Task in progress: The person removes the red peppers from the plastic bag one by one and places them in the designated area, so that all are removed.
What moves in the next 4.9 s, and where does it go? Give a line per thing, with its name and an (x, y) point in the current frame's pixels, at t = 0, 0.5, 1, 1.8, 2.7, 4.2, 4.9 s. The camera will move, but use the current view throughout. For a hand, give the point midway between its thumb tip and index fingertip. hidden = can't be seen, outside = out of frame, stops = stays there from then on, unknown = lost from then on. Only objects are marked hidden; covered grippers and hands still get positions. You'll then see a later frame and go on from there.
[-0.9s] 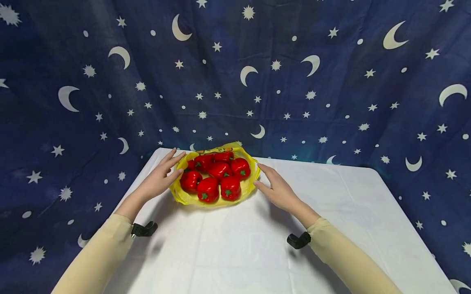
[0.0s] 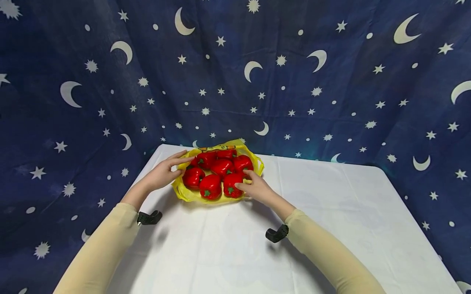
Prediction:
red bell pepper: (233, 185) (233, 186) (233, 186) (233, 186) (235, 186) (293, 168) (292, 168)
right hand: (240, 178) (239, 178) (236, 179) (236, 179) (237, 180) (296, 163) (293, 162)

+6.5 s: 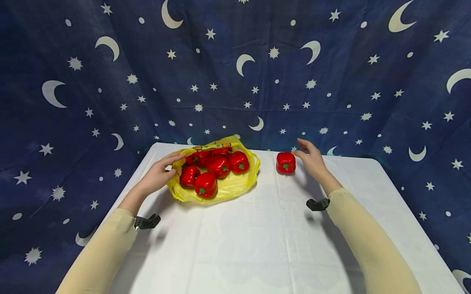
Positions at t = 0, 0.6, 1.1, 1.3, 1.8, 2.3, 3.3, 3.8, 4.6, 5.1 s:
red bell pepper: (205, 185) (205, 185) (205, 185) (205, 185) (205, 185) (206, 186) (207, 188) (213, 187) (214, 186) (233, 178)
right hand: (298, 144) (262, 154) (230, 170) (222, 172) (217, 177) (213, 181) (209, 183) (215, 182) (214, 183) (234, 176)

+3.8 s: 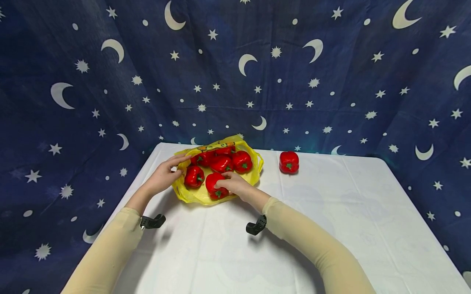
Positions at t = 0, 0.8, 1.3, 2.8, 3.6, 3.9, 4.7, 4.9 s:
red bell pepper: (216, 186) (217, 185) (236, 177) (316, 155) (315, 162) stops
right hand: (218, 181) (217, 182) (237, 175) (321, 151) (320, 157) stops

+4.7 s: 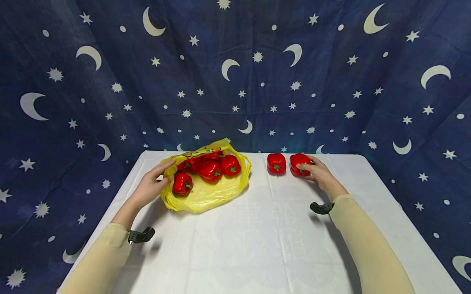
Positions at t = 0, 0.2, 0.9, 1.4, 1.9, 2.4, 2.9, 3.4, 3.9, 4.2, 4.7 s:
red bell pepper: (183, 184) (183, 184) (183, 184) (183, 184) (183, 184) (183, 184) (183, 184) (180, 183) (181, 186) (188, 192) (192, 194)
right hand: (305, 161) (305, 161) (313, 157) (310, 146) (251, 158) (200, 174) (185, 179) (180, 181) (182, 186) (190, 192) (193, 193)

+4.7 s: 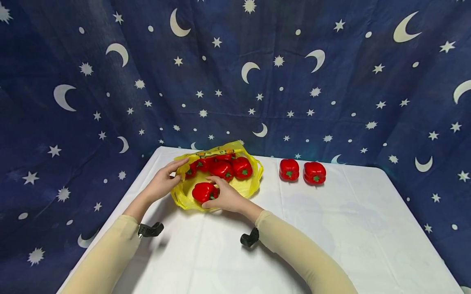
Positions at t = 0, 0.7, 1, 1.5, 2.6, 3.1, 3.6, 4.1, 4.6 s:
red bell pepper: (204, 193) (204, 192) (205, 192) (218, 187) (288, 172) (317, 168) (341, 168) (347, 174) (344, 178)
right hand: (204, 192) (203, 192) (205, 192) (219, 187) (290, 170) (322, 166) (346, 165) (351, 170) (348, 174)

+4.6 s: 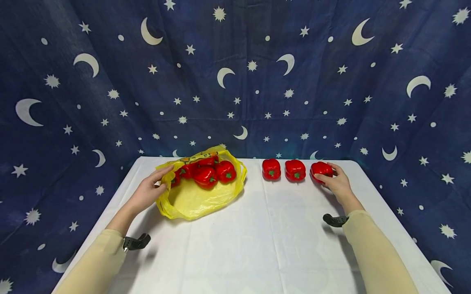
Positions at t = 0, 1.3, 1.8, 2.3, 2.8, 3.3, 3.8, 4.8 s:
red bell pepper: (205, 177) (205, 177) (205, 177) (205, 177) (205, 177) (205, 177) (204, 177) (194, 189)
right hand: (325, 169) (326, 168) (337, 164) (315, 154) (258, 167) (222, 173) (209, 174) (197, 189)

